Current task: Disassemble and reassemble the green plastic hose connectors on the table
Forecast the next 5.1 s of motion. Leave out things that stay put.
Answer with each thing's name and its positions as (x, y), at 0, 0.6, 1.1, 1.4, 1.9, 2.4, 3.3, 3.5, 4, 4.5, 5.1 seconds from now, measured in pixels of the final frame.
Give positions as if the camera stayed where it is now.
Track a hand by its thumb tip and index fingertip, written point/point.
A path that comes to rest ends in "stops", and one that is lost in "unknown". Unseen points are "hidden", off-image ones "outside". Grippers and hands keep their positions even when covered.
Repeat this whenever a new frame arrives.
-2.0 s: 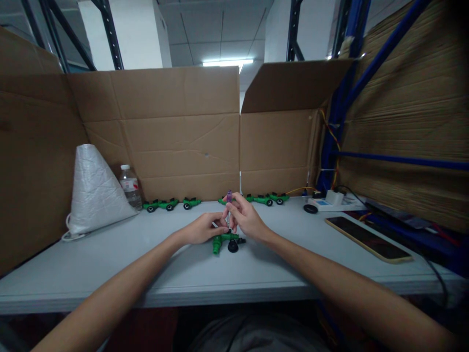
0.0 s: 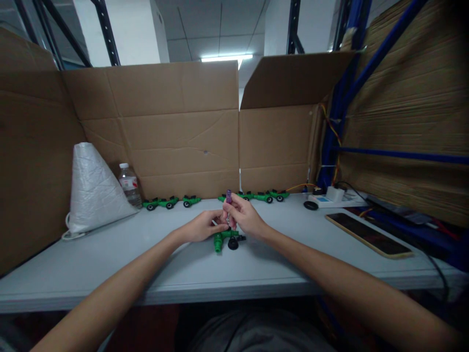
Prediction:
purple-handled screwdriver: (229, 204) (230, 204) (231, 203) (233, 200) (233, 200) (232, 200) (233, 201) (234, 201) (235, 201) (232, 203) (244, 200)
right hand: (223, 205)/(225, 209) (224, 204)/(225, 208) (224, 203)/(225, 206) (229, 198)/(228, 203) (228, 199)/(228, 204) (228, 200)/(228, 205) (228, 200)/(228, 205) (228, 199)/(228, 202) (231, 198)/(230, 193) (226, 202)/(227, 199) (241, 196)/(241, 198)

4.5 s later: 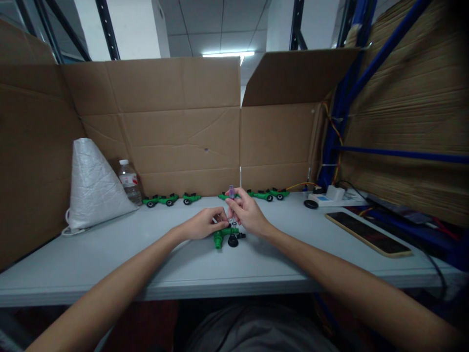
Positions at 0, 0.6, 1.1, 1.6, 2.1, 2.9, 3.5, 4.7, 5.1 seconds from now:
purple-handled screwdriver: (232, 200) (244, 197) (246, 208) (243, 211) (243, 216) (244, 217) hidden hidden hidden
green plastic connector assembly: (221, 233) (220, 229) (217, 228) (211, 225) (212, 225) (208, 205) (211, 205) (221, 203) (219, 206)
left hand: (231, 225)/(227, 225) (228, 222)/(224, 222) (221, 217)/(218, 218) (212, 214)/(212, 212) (219, 216)/(210, 218) (212, 195)/(211, 198) (217, 198)/(215, 197) (223, 209)/(223, 195) (223, 205)/(224, 199)
right hand: (227, 200)/(227, 196) (241, 194)/(241, 196) (243, 207)/(242, 199) (240, 212)/(236, 205) (242, 217)/(241, 213) (236, 211)/(238, 212) (222, 217)/(222, 213) (225, 208)/(231, 210) (227, 207)/(230, 207)

